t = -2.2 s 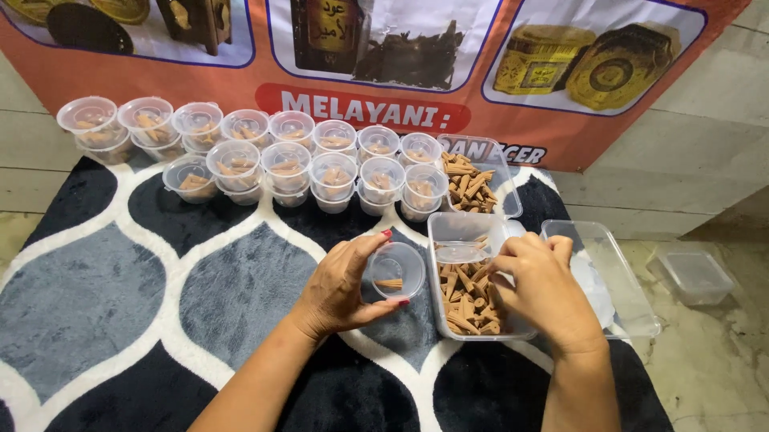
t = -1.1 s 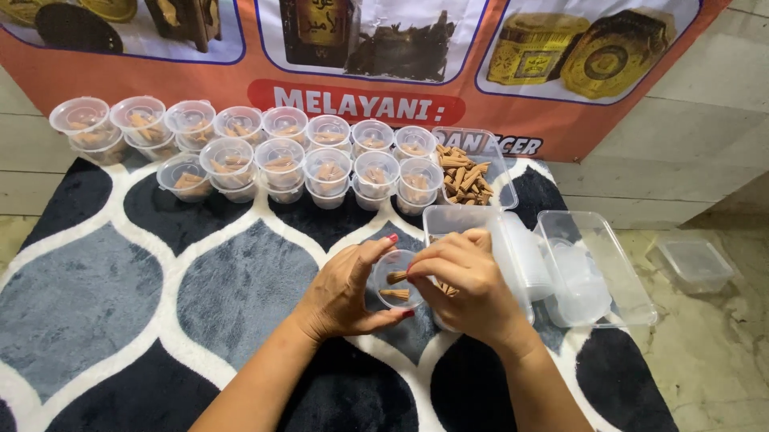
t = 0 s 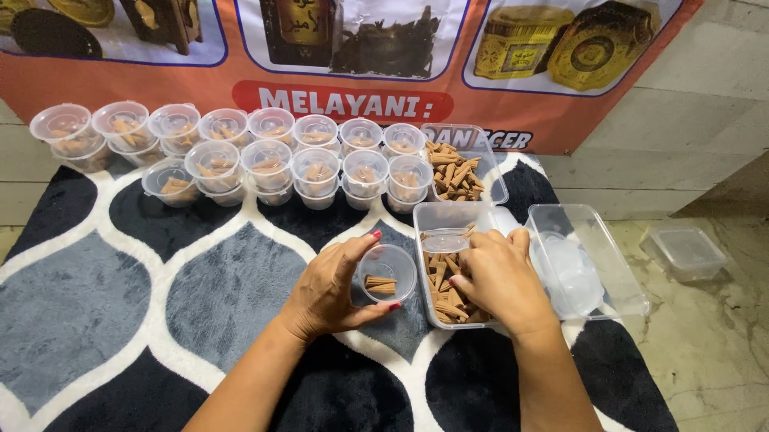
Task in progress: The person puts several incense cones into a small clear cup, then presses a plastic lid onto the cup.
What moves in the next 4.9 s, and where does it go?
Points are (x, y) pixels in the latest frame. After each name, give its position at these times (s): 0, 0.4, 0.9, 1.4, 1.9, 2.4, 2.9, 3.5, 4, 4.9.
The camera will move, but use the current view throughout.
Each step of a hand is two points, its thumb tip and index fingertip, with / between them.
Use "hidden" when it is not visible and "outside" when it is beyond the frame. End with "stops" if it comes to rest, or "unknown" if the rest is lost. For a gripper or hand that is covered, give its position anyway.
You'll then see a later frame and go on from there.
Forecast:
left hand: (399, 304)/(380, 228) (397, 303)/(380, 229) (399, 310)/(389, 237) (400, 309)/(391, 239) (397, 302)/(386, 231) (396, 302)/(388, 232) (400, 304)/(389, 233) (399, 308)/(392, 237) (398, 304)/(387, 233) (402, 313)/(395, 240)
right hand: (454, 277)/(468, 275) (457, 270)/(468, 271) (396, 276)/(401, 282) (396, 277)/(403, 288) (466, 271)/(459, 279) (449, 276)/(444, 282) (454, 263)/(461, 270) (396, 280)/(401, 283) (462, 287)/(466, 290) (402, 270)/(399, 276)

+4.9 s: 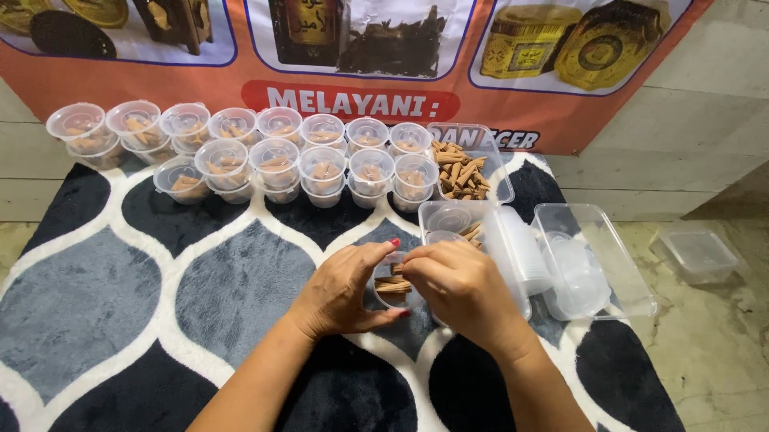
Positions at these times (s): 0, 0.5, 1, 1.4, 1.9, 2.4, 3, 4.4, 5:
small clear plastic cup: (393, 280) (394, 279) (393, 279) (394, 278) (389, 268) (365, 266) (356, 265) (342, 260) (346, 254)
round clear plastic lid: (445, 239) (445, 239) (447, 246) (448, 244) (420, 238) (368, 261) (358, 259) (337, 256) (342, 250)
brown incense cone: (399, 269) (393, 266) (391, 266) (390, 266) (383, 259) hidden hidden hidden hidden
left hand: (406, 311)/(399, 238) (404, 307)/(388, 238) (407, 309)/(389, 242) (406, 305)/(391, 237) (403, 295)/(378, 226) (385, 283)/(361, 229) (376, 288)/(354, 225) (330, 260)/(358, 236) (331, 235)/(349, 228)
right hand: (406, 268)/(403, 274) (467, 242)/(466, 250) (465, 268)/(464, 264) (461, 261)/(462, 256) (445, 245)/(444, 214) (395, 269)/(391, 240) (338, 301)/(373, 259) (340, 295)/(340, 265) (362, 269)/(367, 250)

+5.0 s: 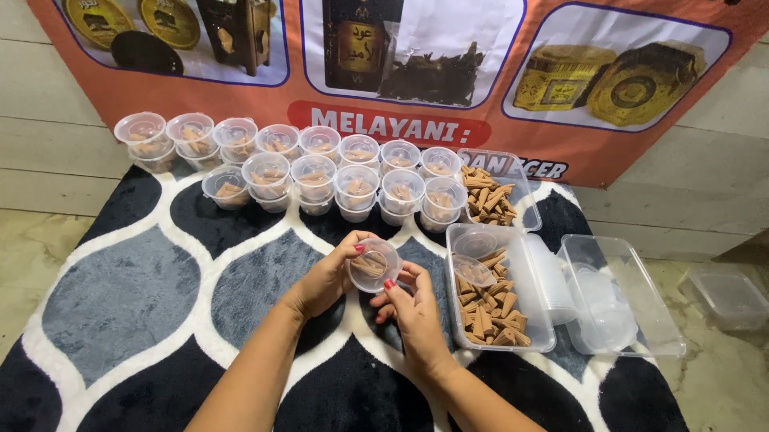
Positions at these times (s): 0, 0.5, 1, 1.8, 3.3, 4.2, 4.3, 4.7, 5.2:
small clear plastic cup: (374, 268) (375, 277) (385, 275) (389, 279) (394, 269) (384, 275) (389, 271) (386, 279) (387, 272)
round clear plastic lid: (374, 263) (375, 272) (385, 270) (390, 275) (394, 264) (384, 271) (389, 266) (386, 275) (387, 269)
left hand: (362, 248)/(378, 243) (379, 262)/(383, 246) (381, 274)/(379, 252) (391, 278)/(385, 254) (384, 275)/(377, 247) (379, 271)/(385, 247) (378, 274)/(378, 244) (379, 274)/(386, 252) (384, 245)/(386, 244)
right hand: (388, 283)/(393, 265) (388, 285)/(395, 271) (389, 277)/(396, 256) (393, 270)/(400, 257) (395, 267)/(408, 259) (392, 277)/(405, 270) (396, 271)/(408, 265) (394, 273)/(405, 267) (395, 270)/(401, 251)

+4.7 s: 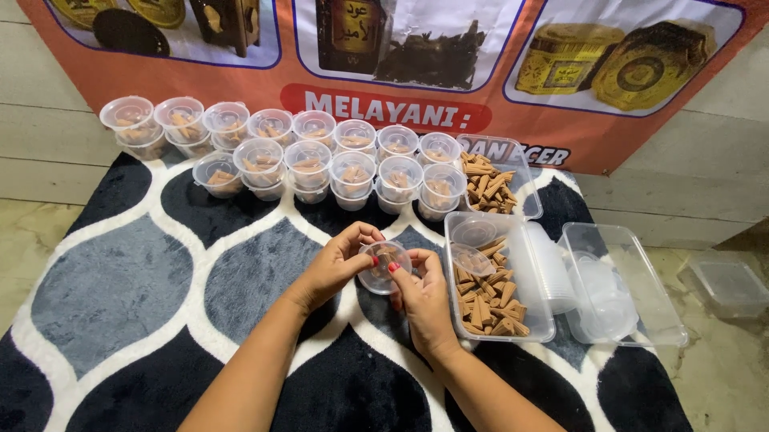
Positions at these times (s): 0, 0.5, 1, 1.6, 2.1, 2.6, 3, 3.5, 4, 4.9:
left hand: (376, 263)/(383, 241) (381, 234)/(382, 233) (380, 256)/(372, 234) (383, 257)/(385, 229) (377, 255)/(386, 247) (374, 260)/(380, 243) (374, 260)/(378, 238) (376, 263)/(379, 240) stops
right hand: (391, 263)/(402, 256) (392, 260)/(399, 240) (398, 256)/(406, 245) (392, 260)/(397, 254) (386, 264)/(391, 255) (385, 267)/(397, 254) (391, 266)/(403, 258) (395, 261)/(406, 256) stops

